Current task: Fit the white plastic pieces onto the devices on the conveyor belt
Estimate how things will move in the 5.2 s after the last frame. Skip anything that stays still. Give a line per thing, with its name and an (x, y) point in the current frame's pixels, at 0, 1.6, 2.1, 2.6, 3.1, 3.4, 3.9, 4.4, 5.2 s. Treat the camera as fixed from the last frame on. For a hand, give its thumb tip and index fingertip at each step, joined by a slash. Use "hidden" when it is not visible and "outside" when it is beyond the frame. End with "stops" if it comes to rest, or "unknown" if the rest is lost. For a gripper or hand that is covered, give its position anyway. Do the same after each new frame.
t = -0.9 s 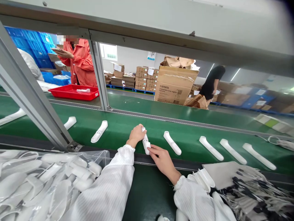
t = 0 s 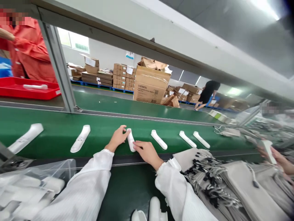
white handheld device: (131, 140) (68, 173) (81, 163) (92, 154) (108, 142) (110, 140) (120, 141) (132, 146) (132, 146)
white handheld device: (80, 139) (80, 139) (80, 139) (80, 139) (80, 139) (80, 139) (80, 139) (80, 139) (127, 145)
white plastic battery cover: (132, 146) hidden hidden (93, 160) (108, 148) (110, 145) (121, 146) (131, 148) (131, 148)
left hand: (129, 130)/(127, 127) (115, 137)/(114, 134) (120, 136)/(117, 134) (123, 135)/(119, 134) (123, 132)/(121, 133) (124, 132)/(122, 132) (130, 133)/(128, 133) (120, 124)/(119, 121) (128, 133)/(126, 132)

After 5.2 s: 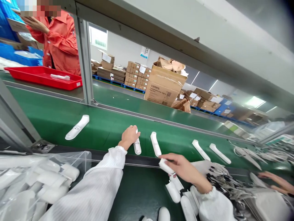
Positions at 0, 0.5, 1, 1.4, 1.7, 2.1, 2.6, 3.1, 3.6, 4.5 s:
white handheld device: (77, 127) (77, 127) (77, 127) (77, 127) (90, 135) (102, 142) (109, 140) (125, 140) hidden (158, 142)
white plastic battery cover: (166, 166) (139, 173) (140, 150) (140, 148) (144, 152) stops
white plastic battery cover: hidden (143, 177) (140, 173) (140, 173) (142, 176) (138, 180) (128, 142) (133, 144) (138, 140) (159, 161)
left hand: (139, 132)/(136, 131) (140, 133)/(138, 133) (139, 133)/(137, 132) (141, 133)/(138, 132) (118, 120)/(114, 117) (118, 128)/(117, 126) (123, 128)/(120, 127) (129, 127)/(127, 128) (139, 106)/(136, 110) (166, 104)/(165, 117)
right hand: (166, 161)/(160, 158) (146, 167)/(140, 166) (145, 150)/(142, 143) (144, 152)/(140, 144) (140, 175)/(136, 173) (135, 175)/(126, 174) (131, 145)/(125, 140) (133, 148)/(129, 139) (132, 148)/(141, 126) (155, 154)/(148, 143)

